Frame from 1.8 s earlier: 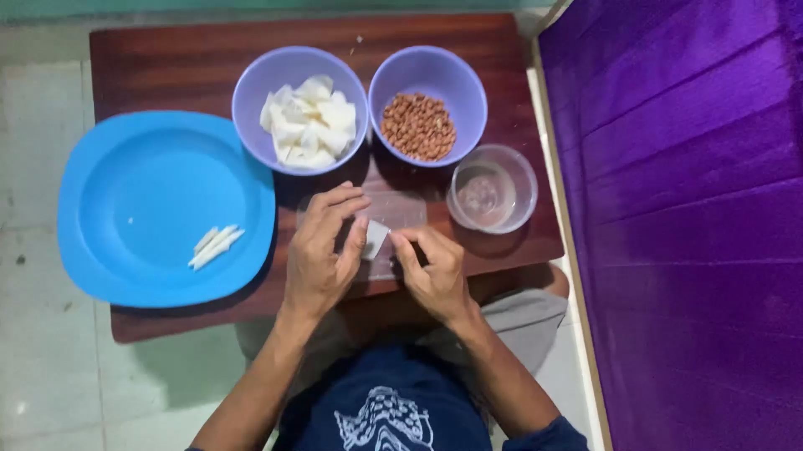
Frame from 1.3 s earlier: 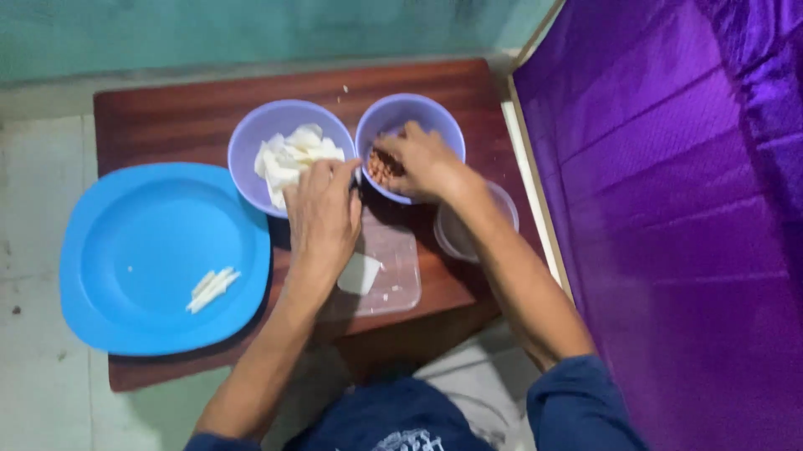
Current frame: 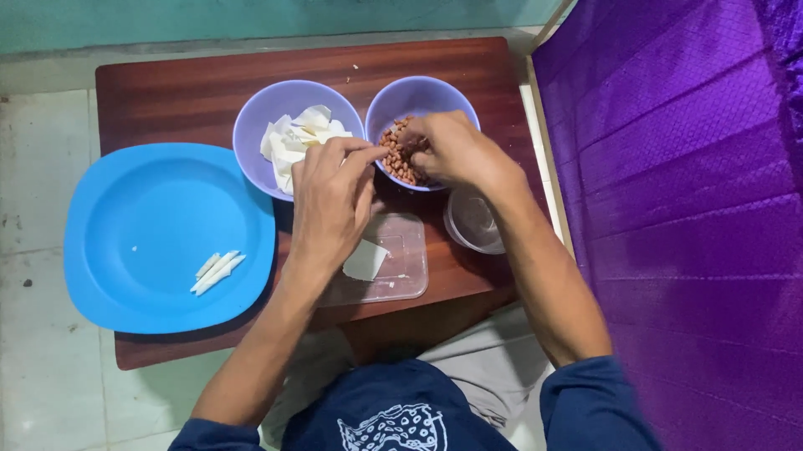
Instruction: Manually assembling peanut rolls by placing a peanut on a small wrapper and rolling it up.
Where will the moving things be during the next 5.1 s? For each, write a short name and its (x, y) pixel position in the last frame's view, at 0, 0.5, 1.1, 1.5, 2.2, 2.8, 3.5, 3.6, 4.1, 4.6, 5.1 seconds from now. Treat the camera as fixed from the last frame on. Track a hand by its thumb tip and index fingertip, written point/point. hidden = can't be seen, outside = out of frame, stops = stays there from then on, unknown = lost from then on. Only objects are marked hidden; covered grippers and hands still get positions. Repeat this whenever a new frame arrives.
small white pastry wrapper: (365, 261) (365, 261) (365, 261) (365, 261) (356, 252) (355, 248) (355, 249) (355, 249) (353, 243) (357, 246) (366, 235)
left hand: (371, 171)/(388, 154) (377, 172)/(395, 156) (378, 173)/(393, 156) (380, 175)/(392, 156) (345, 261)/(351, 252) (350, 267)/(348, 265) (355, 267)/(352, 265) (354, 267)/(353, 266) (353, 262)/(350, 263) (354, 261)/(354, 261) (357, 221)/(362, 210)
right hand: (416, 159)/(407, 149) (422, 154)/(420, 147) (418, 154)/(414, 148) (417, 142)/(409, 149) (373, 263)/(365, 260) (363, 267)/(358, 262) (363, 261)/(355, 259) (361, 262)/(355, 259) (365, 258)/(351, 254) (373, 256)/(368, 249) (383, 225)/(372, 214)

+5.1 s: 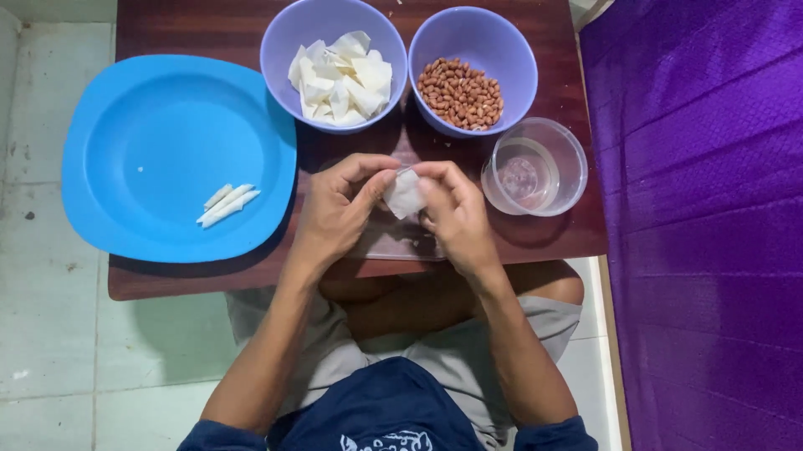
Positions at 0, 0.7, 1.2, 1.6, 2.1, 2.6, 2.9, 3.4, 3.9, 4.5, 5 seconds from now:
small white pastry wrapper: (403, 194) (397, 203) (401, 206) (408, 192) (381, 193) (394, 213) (393, 216) (382, 203) stops
left hand: (395, 177)/(401, 165) (386, 178)/(400, 153) (399, 196)/(395, 146) (402, 200)/(393, 146) (356, 189)/(373, 157) (376, 234)/(382, 204) (388, 236)/(389, 235) (383, 232)/(386, 225) (386, 230)/(382, 229) (383, 226)/(387, 220) (385, 222)/(382, 223)
right hand: (422, 186)/(410, 172) (407, 193)/(405, 181) (407, 193)/(407, 186) (424, 186)/(434, 162) (406, 207)/(406, 169) (426, 204)/(417, 187) (432, 210)/(412, 211) (403, 216)/(386, 216) (393, 223)/(388, 221) stops

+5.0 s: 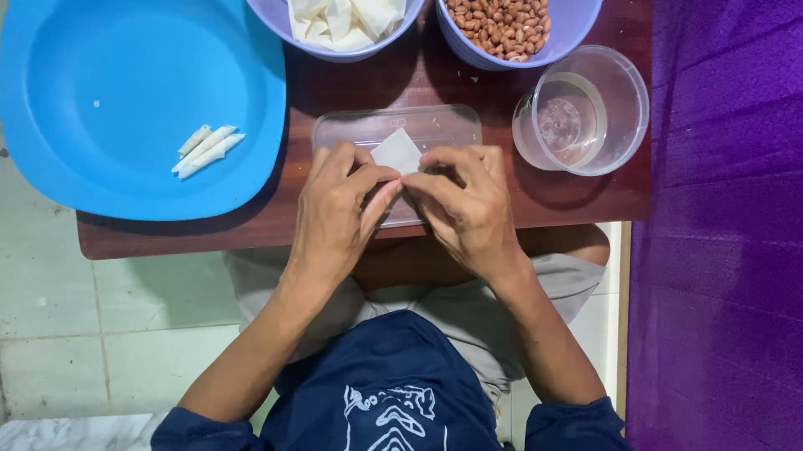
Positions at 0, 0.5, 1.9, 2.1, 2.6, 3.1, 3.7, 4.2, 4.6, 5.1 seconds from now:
small white pastry wrapper: (397, 153) (395, 151) (398, 147) (399, 146) (400, 146) (400, 145) (402, 150) (431, 180) (429, 183) (418, 168)
left hand: (398, 180)/(395, 181) (400, 182)/(399, 178) (399, 171)/(396, 172) (402, 170)/(398, 165) (399, 163)/(394, 167) (396, 163)/(391, 165) (393, 161)/(393, 154) (412, 186)/(426, 159) (421, 190)/(436, 170) (426, 183)/(416, 178)
right hand: (409, 183)/(402, 182) (407, 176)/(404, 172) (407, 167)/(405, 164) (409, 165)/(404, 163) (406, 163)/(405, 161) (404, 160)/(405, 160) (404, 158)/(408, 160) (435, 184)/(417, 192) (431, 186)/(417, 198) (426, 190)/(418, 169)

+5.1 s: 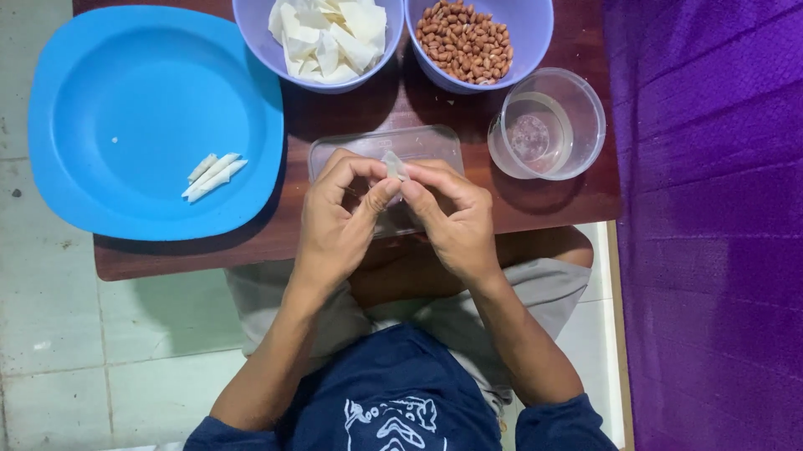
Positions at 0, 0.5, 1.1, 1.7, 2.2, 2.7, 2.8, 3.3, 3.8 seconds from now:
small white pastry wrapper: (395, 168) (391, 169) (391, 173) (402, 176) (411, 173) (453, 173) (463, 175) (481, 177) (338, 217)
left hand: (403, 180)/(395, 177) (404, 183)/(394, 180) (406, 189)/(389, 172) (409, 191)/(398, 168) (413, 187)/(415, 173) (455, 182)/(459, 184) (465, 185)/(467, 188) (487, 190)/(485, 186) (354, 226)/(334, 208)
right hand: (404, 186)/(396, 169) (409, 185)/(402, 171) (407, 192)/(418, 155) (408, 189)/(426, 144) (422, 189)/(444, 148) (555, 157)/(556, 144) (549, 163)/(553, 157) (499, 196)/(491, 177) (346, 228)/(340, 222)

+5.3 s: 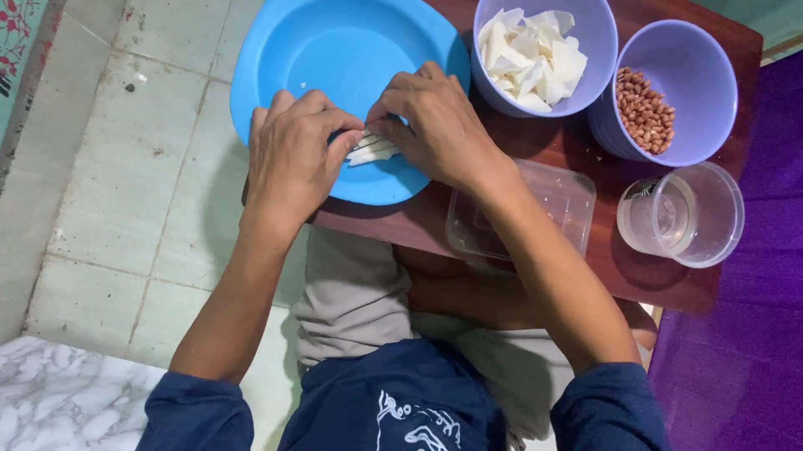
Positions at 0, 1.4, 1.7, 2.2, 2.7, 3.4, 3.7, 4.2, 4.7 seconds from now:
small white pastry wrapper: hidden hidden hidden hidden hidden (599, 87) (590, 170) (565, 215) (576, 209)
left hand: (354, 133)/(353, 126) (381, 128)/(389, 109) (392, 97)/(402, 80) (492, 140)/(512, 134) (509, 146)/(527, 130) (505, 149)/(519, 136) (585, 178)/(587, 154) (571, 212)/(579, 204) (577, 218)/(578, 200)
right hand: (384, 130)/(380, 126) (415, 141)/(407, 131) (467, 153)/(462, 138) (541, 107)/(549, 89) (557, 104)/(536, 70) (590, 86)/(594, 73) (603, 162)/(610, 145) (575, 210)/(574, 195) (593, 205)/(585, 199)

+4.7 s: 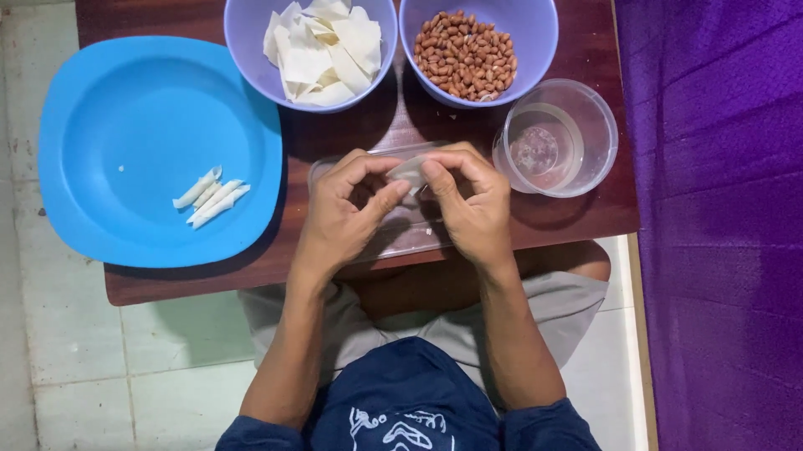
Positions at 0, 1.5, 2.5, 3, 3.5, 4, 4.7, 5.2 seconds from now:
small white pastry wrapper: (409, 175) (410, 186) (413, 184) (413, 183) (417, 168) (418, 171) (407, 173) (386, 194)
left hand: (409, 186)/(407, 165) (407, 186)/(402, 203) (407, 184)/(407, 190) (410, 188)/(402, 198) (430, 197)/(410, 197) (422, 198)/(409, 204) (414, 193)/(400, 202) (368, 204)/(377, 193)
right hand: (424, 164)/(417, 161) (425, 169)/(421, 169) (425, 168)/(431, 146) (418, 176)/(430, 149) (436, 167)/(451, 146) (430, 172)/(447, 145) (426, 177)/(441, 147) (437, 169)/(439, 147)

